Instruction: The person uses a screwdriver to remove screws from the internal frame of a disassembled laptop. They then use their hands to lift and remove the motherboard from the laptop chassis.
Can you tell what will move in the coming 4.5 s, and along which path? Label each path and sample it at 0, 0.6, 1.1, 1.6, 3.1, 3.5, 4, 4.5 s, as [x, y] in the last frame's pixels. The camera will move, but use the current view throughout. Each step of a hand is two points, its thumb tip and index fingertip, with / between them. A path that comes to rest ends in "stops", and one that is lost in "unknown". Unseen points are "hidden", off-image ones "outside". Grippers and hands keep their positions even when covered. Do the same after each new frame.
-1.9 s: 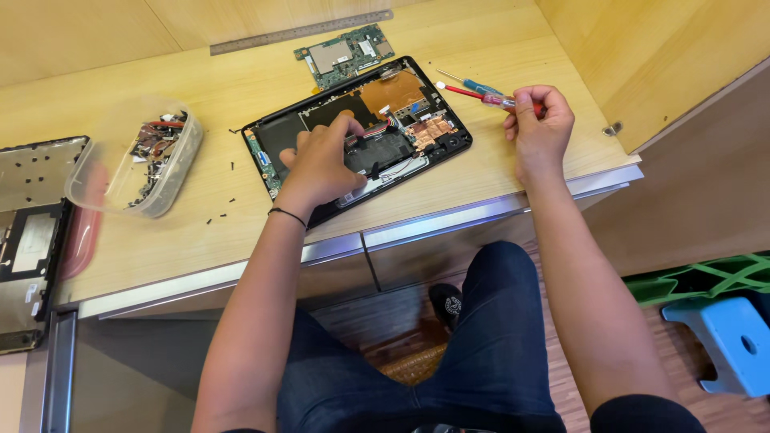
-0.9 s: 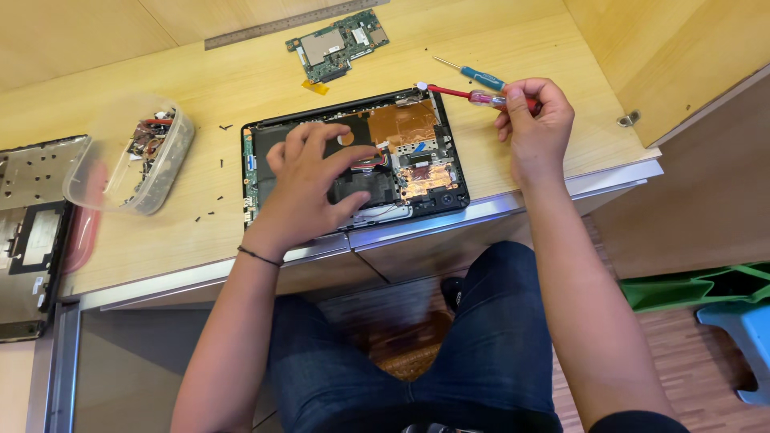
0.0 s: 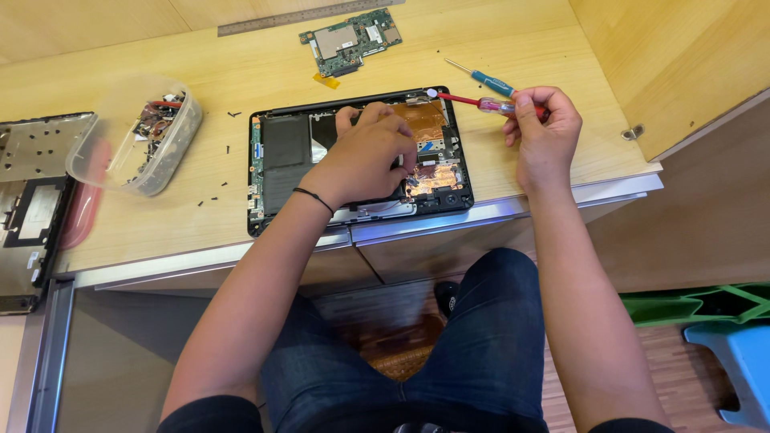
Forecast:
left hand: [401, 178]/[406, 176] [383, 153]/[386, 149] [376, 155]/[383, 146] [376, 157]/[383, 150] [399, 176]/[411, 175] [401, 188]/[412, 181] [413, 189]/[413, 182] [408, 193]/[408, 179]

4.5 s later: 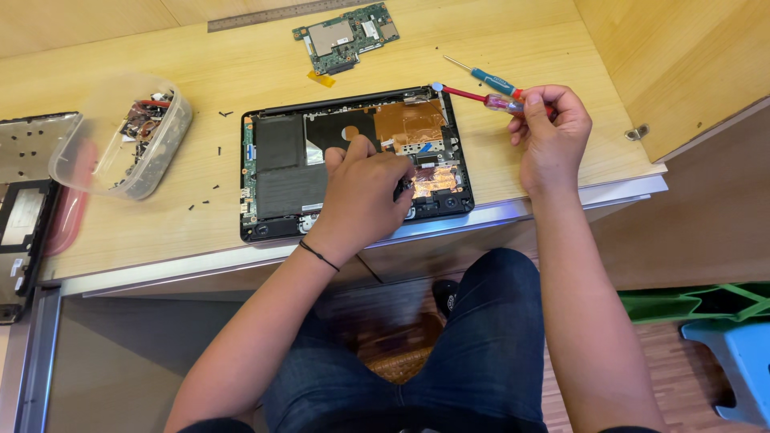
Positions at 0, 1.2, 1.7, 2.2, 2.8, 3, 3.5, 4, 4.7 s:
red screwdriver: [500, 102] [502, 102] [506, 101] [519, 96] stops
left hand: [406, 196]/[407, 182] [407, 197]/[412, 144] [410, 197]/[413, 138] [409, 198]/[414, 137] [409, 195]/[414, 135] [398, 182]/[409, 156] [403, 196]/[404, 181] [413, 192]/[405, 176] [414, 190]/[407, 168]
right hand: [533, 91]/[528, 94] [535, 89]/[530, 93] [536, 92]/[535, 91] [553, 87]/[552, 88] stops

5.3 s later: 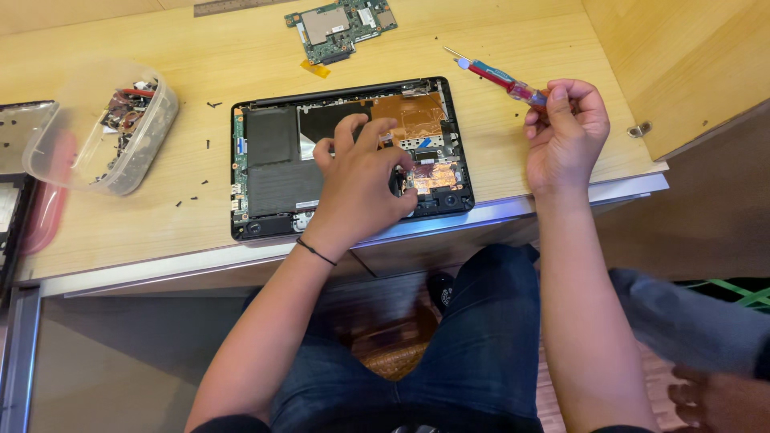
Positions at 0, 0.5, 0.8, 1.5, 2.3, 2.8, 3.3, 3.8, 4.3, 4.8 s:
left hand: [411, 194]/[407, 181] [407, 192]/[404, 177] [405, 190]/[404, 175] [404, 195]/[403, 175] [406, 192]/[405, 163] [385, 194]/[401, 186] [388, 193]/[402, 190] [387, 190]/[404, 190] [408, 188]/[408, 172] [369, 197]/[368, 175]

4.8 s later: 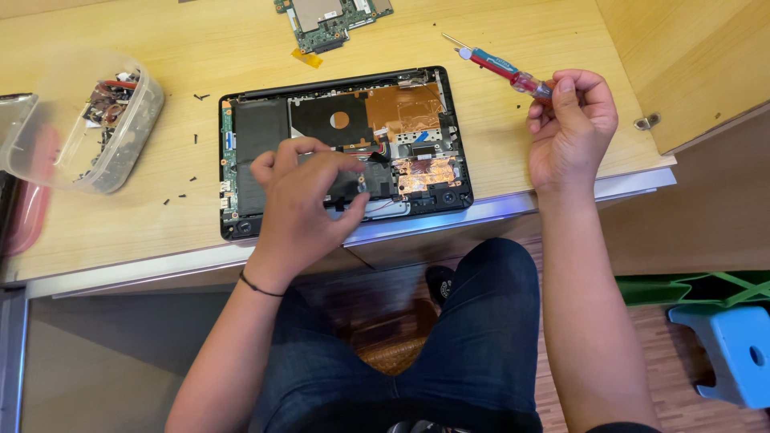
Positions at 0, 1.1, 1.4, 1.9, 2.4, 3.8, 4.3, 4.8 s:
tiny narrow circuit board: [362, 184] [347, 198] [344, 195] [158, 192] [178, 190] [189, 190] [112, 202] [127, 202]
left hand: [362, 195]/[361, 173] [346, 202]/[353, 191] [345, 203]/[348, 182] [168, 200]/[142, 182] [187, 202]/[168, 172] [191, 208]/[180, 165] [122, 224]/[85, 178] [132, 221]/[121, 187]
right hand: [561, 76]/[562, 82] [560, 76]/[560, 82] [562, 75]/[563, 81] [562, 76]/[565, 82] [555, 82]/[561, 85] [548, 83]/[555, 85] [550, 82]/[561, 86] [566, 84]/[589, 77]

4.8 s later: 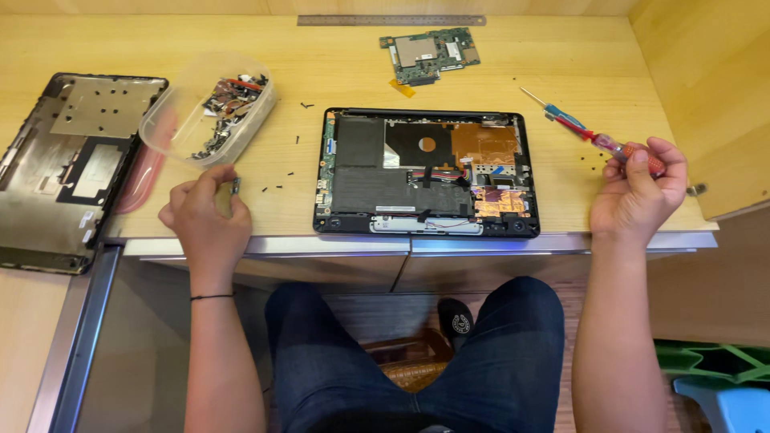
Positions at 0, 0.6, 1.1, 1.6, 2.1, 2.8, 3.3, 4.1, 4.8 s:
red screwdriver: [608, 144] [659, 196] [629, 201] [622, 222] [565, 266] [522, 293] [516, 286] [472, 303] [466, 335]
left hand: [235, 204]/[235, 173] [240, 199]/[235, 176] [240, 198]/[236, 177] [240, 199]/[236, 176] [235, 199]/[231, 177] [230, 201]/[229, 179] [231, 204]/[239, 186] [398, 292]/[402, 291] [375, 282]/[379, 276]
right hand: [634, 149]/[655, 146] [655, 212]/[665, 212] [629, 216]/[629, 212] [636, 236]/[648, 232] [596, 281]/[597, 273] [552, 304]/[553, 294] [544, 296]/[544, 287] [502, 311]/[503, 295] [499, 381]/[518, 352]

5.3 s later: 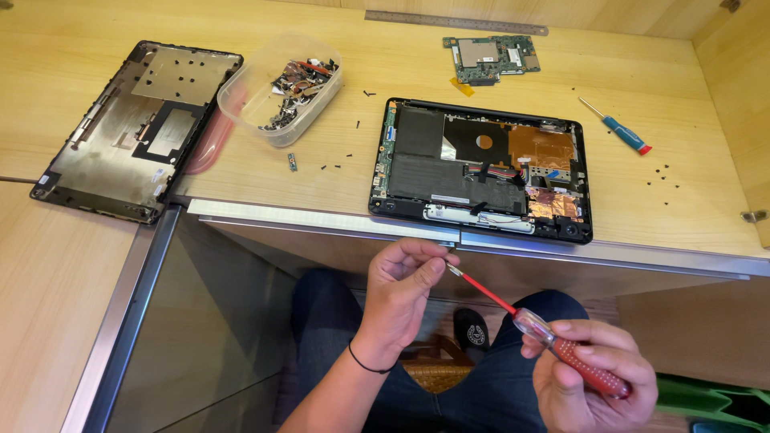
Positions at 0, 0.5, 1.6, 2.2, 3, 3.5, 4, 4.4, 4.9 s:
red screwdriver: [535, 327] [532, 333] [538, 319] [453, 122] [406, 98] [388, 89] [380, 106] [380, 90] [378, 90]
left hand: [444, 265]/[441, 253] [451, 266]/[447, 260] [447, 267]/[443, 250] [335, 154]/[349, 142] [359, 157]/[366, 159] [384, 127]/[368, 98] [392, 120]/[386, 103] [382, 109]/[373, 94] [377, 107]/[369, 94]
right hand: [559, 372]/[587, 355] [548, 367]/[581, 363] [570, 355]/[592, 341] [472, 104]/[485, 86] [407, 88]/[407, 63] [364, 76]/[401, 76] [369, 84]/[389, 85] [396, 87]/[377, 93] [400, 87]/[374, 95]

